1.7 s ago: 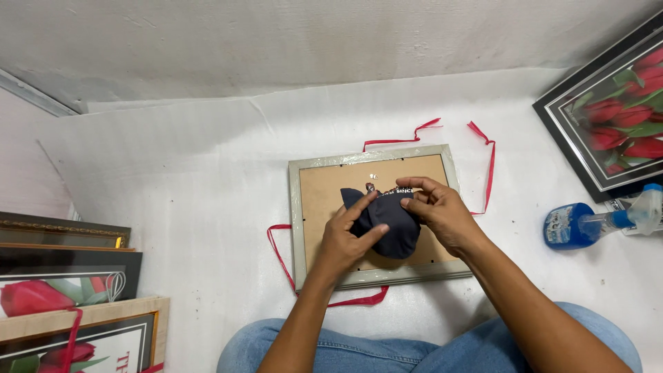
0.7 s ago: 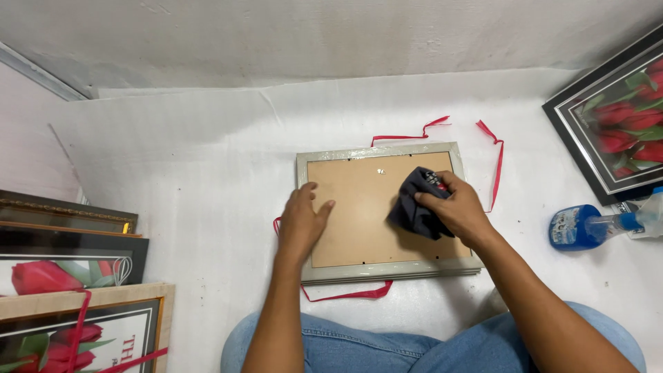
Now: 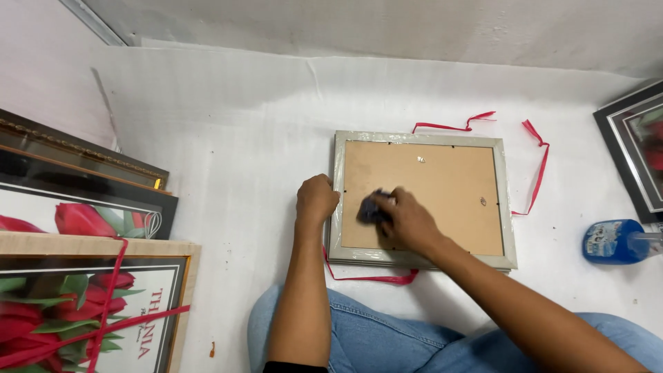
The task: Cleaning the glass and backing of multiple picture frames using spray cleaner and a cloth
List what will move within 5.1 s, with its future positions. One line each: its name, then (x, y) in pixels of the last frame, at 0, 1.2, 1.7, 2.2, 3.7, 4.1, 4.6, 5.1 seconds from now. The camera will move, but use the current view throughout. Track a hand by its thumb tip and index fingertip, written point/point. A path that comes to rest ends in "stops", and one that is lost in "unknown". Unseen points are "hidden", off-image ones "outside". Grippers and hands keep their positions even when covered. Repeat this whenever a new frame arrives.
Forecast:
dark navy cloth: (373, 207) (359, 203) (353, 178) (354, 198) (482, 229) (369, 219) (351, 151) (485, 165)
right hand: (386, 225)/(374, 198) (365, 221)/(353, 206) (362, 194)/(348, 180) (358, 218)/(348, 201) (486, 242)/(482, 230) (371, 233)/(364, 216) (352, 166)/(350, 150) (480, 178)/(480, 162)

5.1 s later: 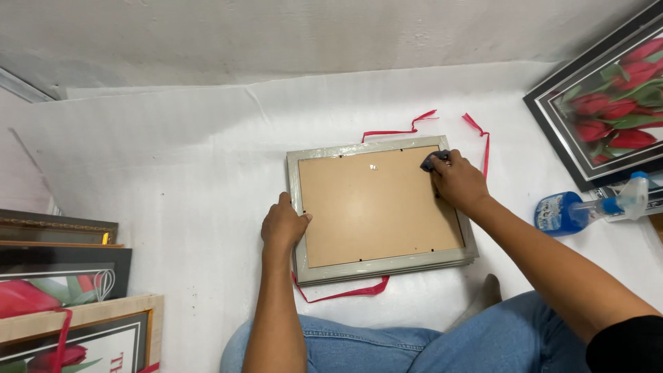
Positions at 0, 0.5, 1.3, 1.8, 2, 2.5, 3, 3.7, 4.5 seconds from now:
dark navy cloth: (434, 161) (320, 225) (343, 229) (313, 165) (326, 184) (420, 175) (410, 170) (311, 176) (369, 233)
right hand: (432, 174)/(430, 159) (323, 243)/(314, 226) (349, 245)/(336, 227) (319, 178)/(305, 166) (334, 198)/(318, 187) (417, 189)/(414, 173) (410, 184)/(406, 165) (317, 190)/(307, 174) (379, 249)/(360, 233)

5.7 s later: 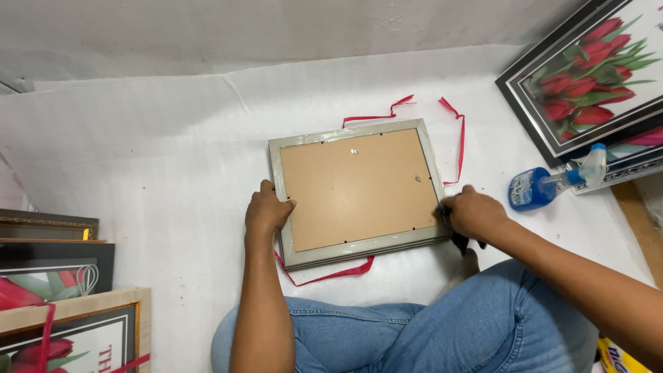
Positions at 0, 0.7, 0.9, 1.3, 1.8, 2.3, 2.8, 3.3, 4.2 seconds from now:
dark navy cloth: (456, 230) (373, 210) (363, 214) (363, 214) (372, 173) (383, 145) (315, 144) (263, 219) (559, 154)
left hand: (291, 204)/(272, 190) (301, 199)/(269, 183) (298, 195)/(269, 184) (292, 189)/(270, 185) (287, 193)/(267, 184) (303, 194)/(271, 173) (299, 193)/(269, 170) (264, 187)/(250, 176) (294, 187)/(276, 195)
right hand: (456, 214)/(449, 206) (393, 190)/(397, 169) (422, 164)/(438, 154) (403, 161)/(415, 150) (373, 195)/(366, 173) (384, 145)/(384, 132) (327, 148)/(330, 132) (312, 239)/(301, 223) (434, 173)/(438, 160)

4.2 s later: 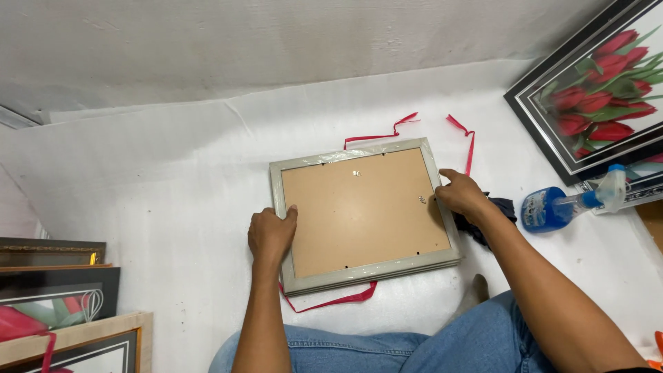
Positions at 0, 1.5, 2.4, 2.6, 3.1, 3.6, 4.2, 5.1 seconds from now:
black picture frame with mountain print and tan backing: (362, 211) (354, 199) (330, 201) (336, 188) (340, 178) (354, 192) (365, 216) (363, 222)
left hand: (293, 211)/(277, 218) (260, 186)/(262, 204) (135, 242)/(170, 183) (190, 217)/(201, 180) (223, 208)/(218, 185) (255, 201)/(253, 193) (282, 220)/(273, 220) (285, 226)/(272, 226)
right hand: (438, 193)/(443, 179) (454, 151)/(443, 155) (452, 182)/(430, 138) (460, 178)/(443, 134) (458, 159)/(446, 142) (448, 168)/(439, 163) (440, 190)/(441, 184) (435, 194)/(437, 191)

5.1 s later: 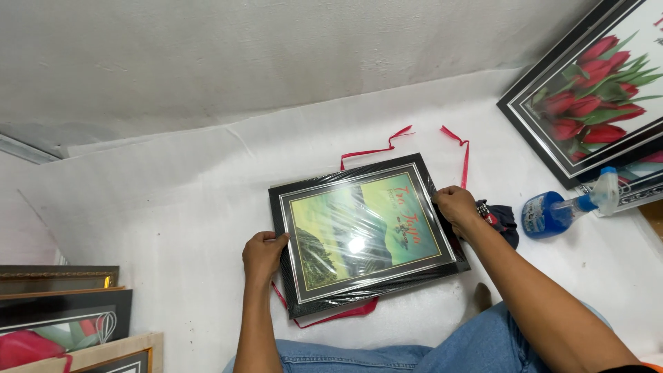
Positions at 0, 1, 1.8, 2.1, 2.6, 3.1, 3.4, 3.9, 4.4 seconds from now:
dark navy cloth: (499, 223) (499, 223) (469, 242) (461, 213) (307, 296) (275, 316) (303, 303) (202, 240) (278, 189)
left hand: (287, 238)/(274, 238) (286, 236)/(273, 236) (288, 236)/(273, 237) (289, 246)/(273, 243) (298, 251)/(281, 239) (296, 250)/(279, 238) (297, 248)/(280, 238) (285, 254)/(285, 251) (297, 254)/(283, 251)
right hand: (436, 199)/(438, 196) (436, 194)/(437, 193) (457, 206)/(473, 189) (482, 201)/(487, 191) (380, 271)/(385, 243) (352, 294)/(339, 271) (388, 270)/(389, 254) (282, 220)/(276, 207) (326, 188)/(326, 178)

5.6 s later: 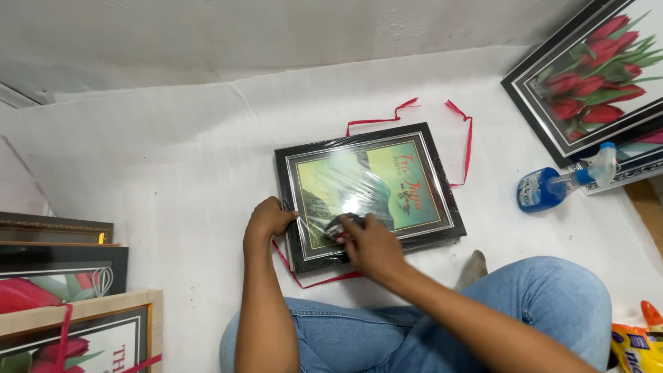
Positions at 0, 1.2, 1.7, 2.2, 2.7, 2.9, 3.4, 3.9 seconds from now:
dark navy cloth: (342, 227) (312, 201) (400, 157) (298, 168) (408, 145) (373, 151) (309, 192) (386, 224)
right hand: (349, 240)/(343, 217) (316, 216)/(313, 195) (397, 168)/(403, 158) (302, 179)/(297, 162) (408, 154)/(410, 141) (370, 159)/(377, 148) (313, 206)/(308, 189) (384, 229)/(379, 217)

